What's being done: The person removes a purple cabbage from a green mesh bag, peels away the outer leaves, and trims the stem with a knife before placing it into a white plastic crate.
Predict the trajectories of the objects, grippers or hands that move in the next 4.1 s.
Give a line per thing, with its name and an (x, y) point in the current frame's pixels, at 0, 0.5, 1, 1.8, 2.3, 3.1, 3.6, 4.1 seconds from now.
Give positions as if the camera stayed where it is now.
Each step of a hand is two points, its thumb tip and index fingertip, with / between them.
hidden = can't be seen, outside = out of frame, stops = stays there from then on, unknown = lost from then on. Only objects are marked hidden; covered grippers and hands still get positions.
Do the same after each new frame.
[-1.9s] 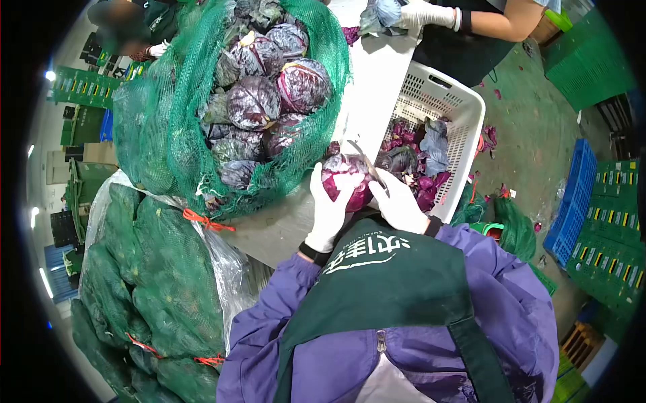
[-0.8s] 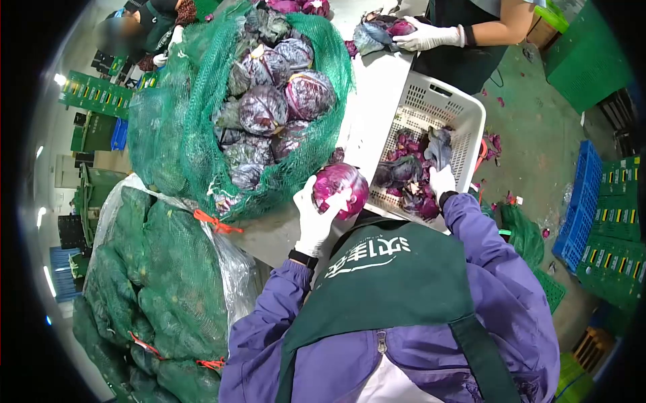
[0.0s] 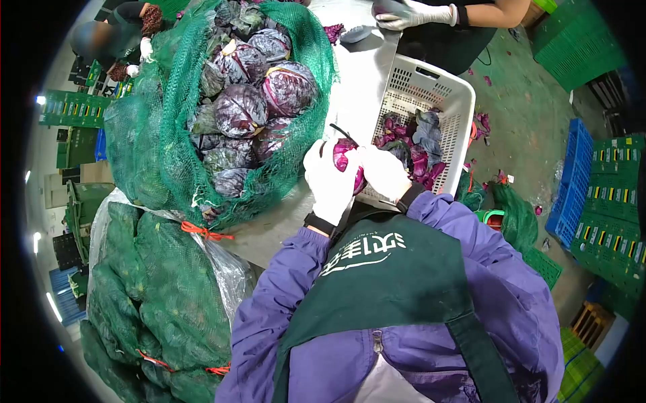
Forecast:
purple cabbage: (346, 166) (334, 191) (334, 176) (325, 181) (324, 188) (327, 186) (323, 191) (302, 225)
knife with curved blade: (351, 140) (377, 139) (359, 166) (353, 175) (396, 155) (365, 168) (346, 180) (359, 174)
left hand: (352, 156)/(333, 140) (334, 209)/(317, 186) (334, 176)/(309, 164) (316, 184)/(296, 179) (315, 198)/(295, 189) (336, 184)/(307, 161) (334, 197)/(298, 176) (309, 242)/(280, 214)
right hand: (359, 159)/(359, 154) (373, 153)/(376, 151) (345, 182)/(356, 160) (344, 190)/(353, 160) (388, 167)/(402, 148) (362, 183)/(364, 161) (346, 190)/(342, 178) (357, 182)/(355, 177)

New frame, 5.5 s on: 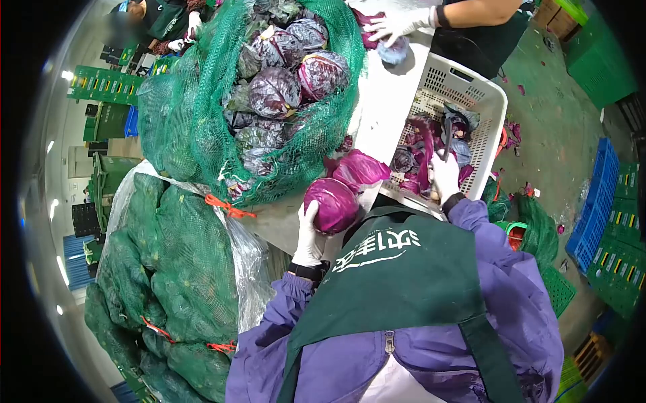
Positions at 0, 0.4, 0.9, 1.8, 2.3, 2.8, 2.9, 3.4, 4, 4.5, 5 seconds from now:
purple cabbage: (330, 206) (351, 177) (352, 188) (367, 188) (345, 194) (343, 197) (332, 201) (352, 214) (363, 214) (403, 112) (343, 6)
knife with curved blade: (446, 151) (380, 164) (437, 151) (388, 171) (392, 169) (381, 168) (382, 169) (385, 180) (423, 151) (422, 147) (380, 43)
left hand: (318, 202)/(315, 194) (361, 185)/(323, 165) (371, 208)/(322, 169) (384, 207)/(343, 164) (352, 221)/(317, 180) (340, 195)/(318, 181) (318, 198)/(312, 187) (309, 203)/(341, 184) (342, 213)/(360, 178) (339, 147)/(333, 121) (291, 94)/(244, 80)
right hand: (426, 155)/(427, 154) (374, 177)/(378, 167) (426, 160)/(432, 148) (390, 177)/(395, 172) (384, 170)/(384, 157) (380, 172)/(382, 171) (396, 167)/(398, 167) (375, 194)/(370, 170) (420, 164)/(421, 150) (425, 99)/(401, 100) (373, 22)/(362, 23)

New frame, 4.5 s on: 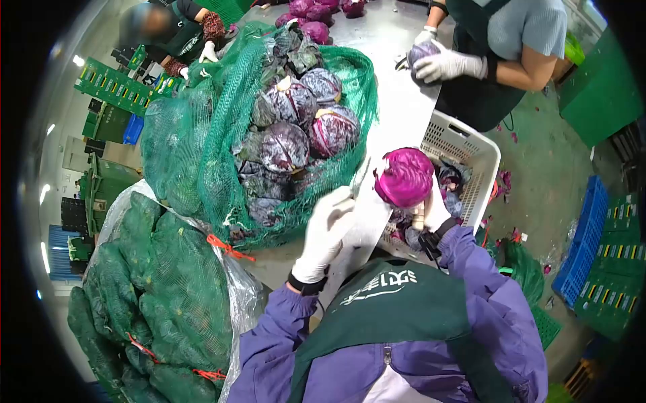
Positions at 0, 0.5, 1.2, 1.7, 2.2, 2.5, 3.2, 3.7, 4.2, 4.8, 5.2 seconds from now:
purple cabbage: (405, 177) (359, 65) hidden hidden hidden hidden hidden hidden hidden hidden hidden
purple cabbage: (285, 147) (283, 143) (345, 237) (360, 239) (359, 246) (360, 242) (365, 244) (361, 252) (356, 236) (357, 240) (347, 238)
knife with curved blade: (419, 212) (390, 109) (389, 256) (381, 238) (382, 225) (382, 226) (388, 214) (392, 198) (399, 214) (395, 202) (422, 201)
left hand: (347, 216)/(343, 191) (302, 152)/(257, 132) (357, 261)/(319, 223) (373, 255)/(341, 221) (370, 264)/(339, 231) (362, 241)/(346, 221) (366, 249)/(350, 224) (365, 274)/(357, 240) (361, 237)/(337, 220) (353, 241)/(336, 221) (346, 241)/(326, 223)
right hand: (426, 166)/(403, 165) (387, 87)/(375, 85) (367, 225)/(366, 242) (387, 247)/(389, 246) (379, 231)/(377, 234) (375, 231)/(371, 220) (387, 225)/(389, 217) (380, 206)/(383, 201) (400, 215)/(397, 206) (389, 208)/(389, 208) (419, 205)/(418, 193)

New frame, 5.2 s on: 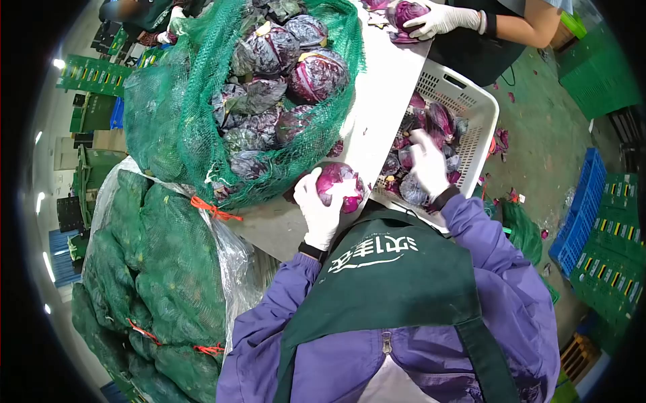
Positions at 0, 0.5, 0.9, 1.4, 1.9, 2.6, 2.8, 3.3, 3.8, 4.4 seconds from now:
purple cabbage: (338, 187) (345, 181) (347, 177) (356, 186) (324, 203) (355, 194) (354, 197) (360, 196) (358, 196) (342, 207)
knife with curved blade: (419, 146) (357, 163) (364, 168) (377, 154) (381, 160) (386, 170) (407, 159) (376, 165) (395, 141) (369, 194)
left hand: (336, 190)/(313, 170) (352, 173)/(329, 158) (355, 168)/(334, 153) (359, 186)/(339, 168) (332, 204)/(302, 188) (361, 199)/(333, 171) (362, 203)/(334, 173) (372, 205)/(343, 167) (369, 211)/(342, 166) (355, 224)/(319, 189)
right hand: (415, 150)/(414, 138) (362, 182)/(359, 171) (365, 175)/(364, 170) (373, 163)/(375, 157) (399, 160)/(400, 159) (387, 176)/(388, 172) (399, 167)/(402, 158) (376, 182)/(367, 160) (388, 161)/(388, 157) (366, 216)/(373, 208)

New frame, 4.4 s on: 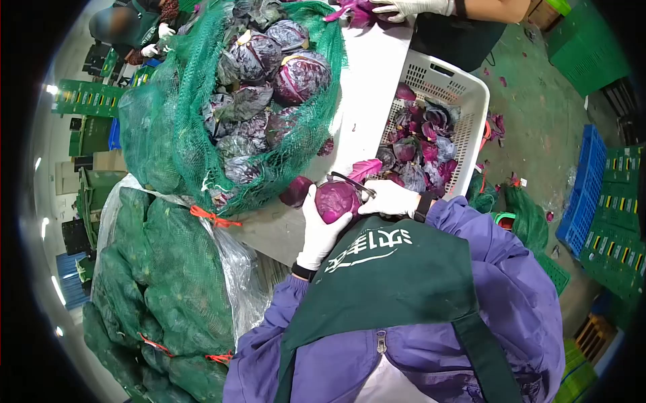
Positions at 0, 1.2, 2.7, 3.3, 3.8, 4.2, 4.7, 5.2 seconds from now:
purple cabbage: (336, 203) (342, 204) (342, 199) (337, 215) (308, 199) (347, 157) (354, 117) (331, 55)
knife with curved blade: (361, 187) (360, 171) (378, 159) (365, 170) (408, 149) (387, 147) (400, 151) (378, 95)
left hand: (350, 218)/(312, 187) (353, 215)/(312, 190) (298, 187)/(322, 173) (302, 187)/(328, 179) (312, 194)/(337, 181) (322, 170)/(342, 161) (288, 126)/(269, 111) (280, 53)/(225, 48)
right hand: (361, 210)/(367, 202) (357, 192)/(365, 199) (373, 172)/(363, 144) (356, 195)/(344, 182) (398, 167)/(394, 155) (377, 164)/(367, 149) (400, 117)/(380, 126) (383, 62)/(367, 76)

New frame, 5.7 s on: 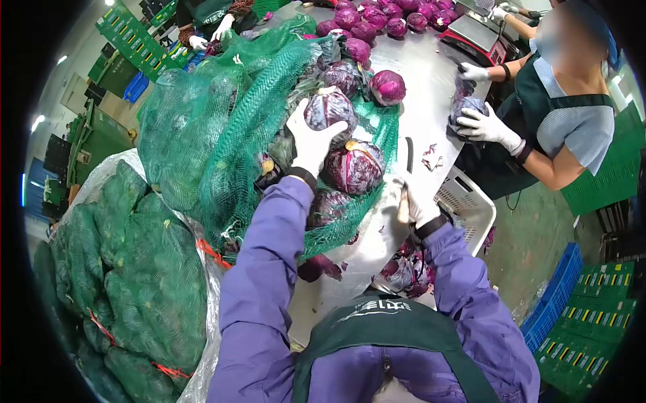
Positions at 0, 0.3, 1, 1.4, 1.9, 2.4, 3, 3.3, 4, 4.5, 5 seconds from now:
purple cabbage: (388, 88) (423, 89) hidden hidden hidden hidden hidden hidden hidden hidden hidden
purple cabbage: (329, 114) (352, 152) (376, 278) (378, 278) (366, 271) (361, 268) (352, 277) (343, 270) (344, 277) (338, 275) (361, 272)
knife with curved blade: (408, 179) (428, 223) (400, 281) (398, 274) (401, 248) (383, 277) (430, 259) (426, 257) (369, 278) (442, 258) (377, 277)
left hand: (344, 127)/(304, 99) (350, 179)/(325, 125) (386, 293)/(368, 254) (386, 295)/(370, 259) (368, 275)/(356, 257) (367, 272)/(349, 252) (350, 290)/(340, 272) (348, 281)/(322, 263) (359, 284)/(332, 262) (334, 283)/(314, 268) (374, 288)/(359, 257)
right hand: (400, 170)/(391, 174) (416, 226)/(416, 211) (403, 292)/(405, 287) (400, 282)/(401, 279) (402, 267)/(402, 251) (382, 281)/(392, 257) (422, 256)/(423, 259) (416, 266)/(417, 256) (369, 286)/(378, 265) (435, 257)/(439, 256) (376, 283)/(381, 264)

